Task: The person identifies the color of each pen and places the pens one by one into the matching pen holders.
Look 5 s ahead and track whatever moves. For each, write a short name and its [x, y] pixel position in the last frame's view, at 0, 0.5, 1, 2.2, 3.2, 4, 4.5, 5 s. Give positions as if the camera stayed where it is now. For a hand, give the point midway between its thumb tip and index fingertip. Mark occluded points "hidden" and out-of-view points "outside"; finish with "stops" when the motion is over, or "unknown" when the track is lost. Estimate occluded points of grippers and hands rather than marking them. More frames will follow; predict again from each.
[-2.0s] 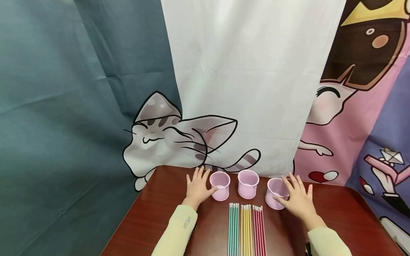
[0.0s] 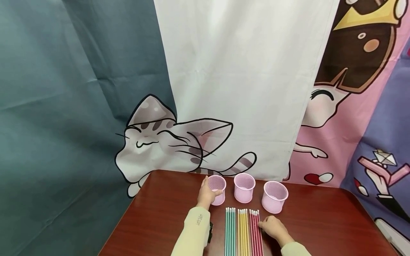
red pencil with white eraser: [261, 236] [261, 235] [262, 236] [264, 224] [266, 204] [269, 196] [273, 188] [278, 181]
right hand: [263, 229] [262, 229] [261, 230] [263, 213] [267, 197] [272, 190] [276, 182] [282, 176]

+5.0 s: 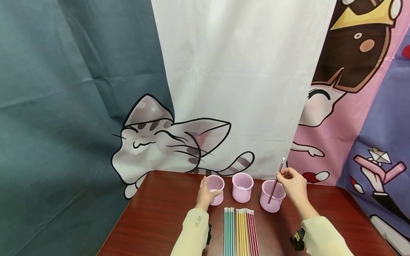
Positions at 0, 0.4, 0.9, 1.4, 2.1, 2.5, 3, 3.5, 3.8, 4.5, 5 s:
red pencil with white eraser: [276, 181] [279, 175] [280, 178] [278, 186] [278, 191] stops
right hand: [280, 175] [283, 170] [285, 172] [284, 181] [286, 187] [286, 187] [288, 185] [290, 187] [290, 188] [279, 209] [258, 224]

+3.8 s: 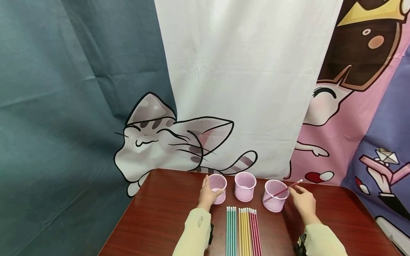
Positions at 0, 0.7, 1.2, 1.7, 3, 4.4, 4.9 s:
red pencil with white eraser: [259, 235] [259, 235] [259, 235] [259, 235] [260, 237] [263, 231] [264, 223]
right hand: [294, 188] [282, 209] [261, 224] [260, 225] [260, 227] [261, 219] [262, 211]

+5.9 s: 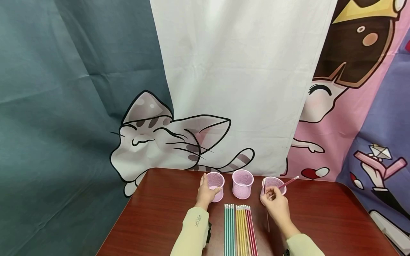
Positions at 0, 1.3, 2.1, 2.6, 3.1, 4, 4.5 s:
red pencil with white eraser: [267, 206] [275, 181] [282, 173] [284, 175] [283, 183] [282, 186] [282, 188]
right hand: [265, 196] [279, 174] [290, 167] [293, 170] [296, 175] [296, 179] [295, 182]

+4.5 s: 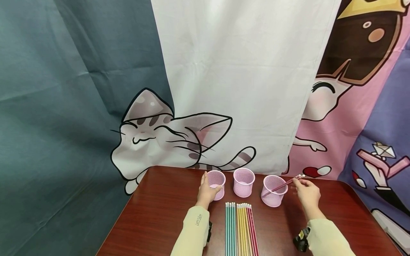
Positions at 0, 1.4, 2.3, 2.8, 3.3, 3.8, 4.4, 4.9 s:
red pencil with white eraser: [254, 231] [254, 231] [254, 231] [254, 231] [258, 233] [258, 233] [260, 232] [264, 231]
right hand: [297, 180] [287, 205] [258, 217] [256, 220] [256, 222] [257, 223] [257, 221] [262, 216]

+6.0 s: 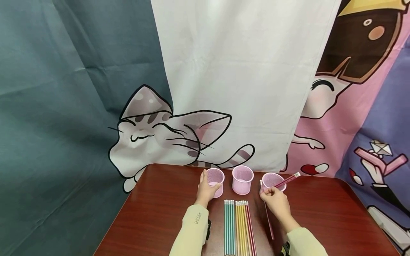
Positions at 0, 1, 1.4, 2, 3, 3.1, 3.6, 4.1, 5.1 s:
red pencil with white eraser: [267, 210] [269, 198] [272, 193] [275, 186] [286, 173] [287, 173] [286, 174] [283, 178] [282, 183]
right hand: [264, 195] [271, 185] [275, 181] [281, 177] [297, 168] [297, 167] [297, 168] [294, 171] [292, 180]

